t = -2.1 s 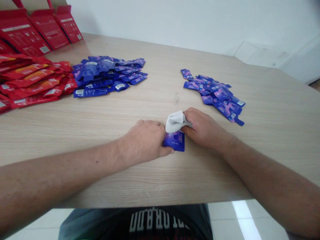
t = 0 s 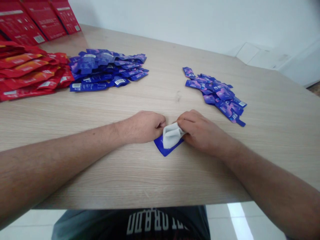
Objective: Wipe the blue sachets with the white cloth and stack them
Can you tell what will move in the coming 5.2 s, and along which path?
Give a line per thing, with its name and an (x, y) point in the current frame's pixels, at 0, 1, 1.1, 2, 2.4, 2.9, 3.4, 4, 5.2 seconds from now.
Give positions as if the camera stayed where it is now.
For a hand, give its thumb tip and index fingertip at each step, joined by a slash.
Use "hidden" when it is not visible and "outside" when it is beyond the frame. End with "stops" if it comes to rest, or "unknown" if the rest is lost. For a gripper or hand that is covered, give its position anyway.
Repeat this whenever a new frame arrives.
white cloth: (172, 135) (171, 140) (165, 144) (168, 149) (174, 129) (166, 151) (172, 134) (168, 142) (166, 151)
blue sachet: (167, 142) (168, 145) (167, 147) (169, 133) (171, 140) (167, 134) (169, 141) (169, 132) (168, 131)
right hand: (180, 135)/(175, 134) (177, 140)/(171, 138) (176, 140)/(170, 138) (178, 141)/(171, 141) (182, 133)/(175, 131) (178, 138)/(172, 137) (179, 136)/(174, 134) (178, 139)/(173, 137) (177, 141)/(173, 138)

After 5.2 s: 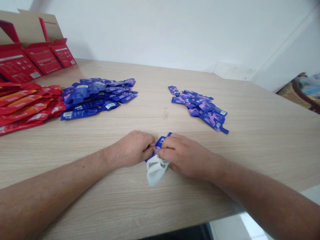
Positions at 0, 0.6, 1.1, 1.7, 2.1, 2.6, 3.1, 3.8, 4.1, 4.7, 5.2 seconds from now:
white cloth: (157, 169) (160, 154) (157, 164) (157, 167) (159, 157) (157, 166) (159, 155) (159, 155) (160, 153) (158, 161) (166, 136)
right hand: (167, 157)/(163, 155) (169, 153)/(166, 150) (167, 157)/(163, 154) (168, 157)/(163, 154) (168, 155)/(165, 152) (167, 157)/(164, 154) (169, 155)/(165, 153) (169, 155)/(165, 152) (168, 154)/(165, 151) (168, 154)/(163, 151) (172, 138)/(168, 134)

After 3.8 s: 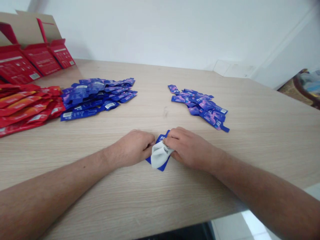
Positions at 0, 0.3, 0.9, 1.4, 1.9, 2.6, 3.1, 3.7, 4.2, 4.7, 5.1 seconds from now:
white cloth: (160, 155) (160, 152) (158, 161) (166, 135) (180, 113) (181, 113) (171, 135) (164, 148) (164, 149) (156, 163) (154, 168)
blue sachet: (160, 149) (160, 150) (160, 144) (161, 152) (158, 142) (160, 145) (155, 150) (151, 153) (153, 156) (154, 152) (154, 150)
left hand: (155, 147)/(150, 151) (155, 147)/(150, 151) (155, 147)/(151, 151) (154, 146)/(150, 149) (149, 141)/(143, 145) (158, 156)/(151, 157) (155, 155)/(148, 142) (149, 143)/(148, 147) (149, 147)/(149, 151) stops
right hand: (169, 154)/(166, 152) (169, 153)/(165, 150) (168, 153)/(163, 150) (172, 137)/(168, 133) (180, 119)/(178, 110) (180, 119)/(178, 109) (175, 136)/(171, 133) (175, 145)/(166, 143) (174, 146)/(165, 144) (165, 156)/(159, 154) (164, 159)/(158, 157)

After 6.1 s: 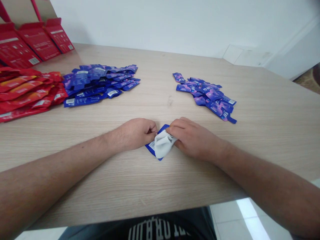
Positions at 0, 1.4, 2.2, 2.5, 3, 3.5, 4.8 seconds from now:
white cloth: (163, 144) (159, 164) (161, 158) (157, 174) (162, 150) (160, 161) (164, 157)
blue sachet: (159, 141) (154, 148) (156, 145) (159, 144) (161, 151) (156, 146) (155, 149)
left hand: (153, 136)/(154, 139) (158, 140)/(157, 144) stops
right hand: (171, 144)/(165, 142) (167, 152)/(159, 150) (166, 152)/(158, 149) (165, 158)/(157, 157) (169, 148)/(161, 144) (172, 148)/(164, 147) (169, 160)/(161, 151)

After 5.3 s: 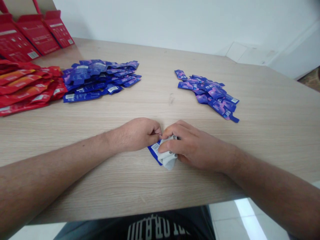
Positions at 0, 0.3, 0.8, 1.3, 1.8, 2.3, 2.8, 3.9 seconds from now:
white cloth: (168, 155) (169, 160) (163, 152) (167, 153) (162, 156) (169, 151) (170, 145) (159, 156)
right hand: (176, 151)/(162, 152) (182, 159)/(164, 156) (169, 145)/(160, 145) (170, 150)/(163, 150) (169, 149)/(162, 149) (175, 143)/(167, 144) (178, 139)/(170, 141) (168, 149)/(159, 149)

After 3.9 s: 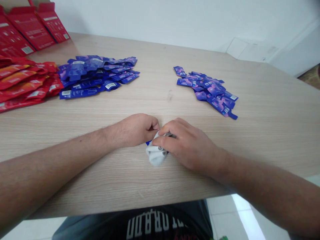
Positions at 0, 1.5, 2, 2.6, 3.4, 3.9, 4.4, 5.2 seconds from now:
white cloth: (157, 153) (165, 163) (166, 151) (168, 147) (175, 126) (174, 129) (173, 129) (171, 130)
blue sachet: (151, 141) (159, 140) (157, 143) (157, 144) (105, 62) (108, 63) (110, 63) hidden
left hand: (157, 134)/(157, 137) (157, 133)/(157, 136) (156, 133)/(157, 136) (156, 134)/(156, 138) (95, 62)/(93, 69) unknown
right hand: (166, 146)/(158, 145) (172, 149)/(164, 153) (173, 140)/(164, 142) (180, 137)/(167, 137) (186, 124)/(175, 123) (185, 125)/(173, 123) (183, 125)/(171, 124) (181, 125)/(170, 122)

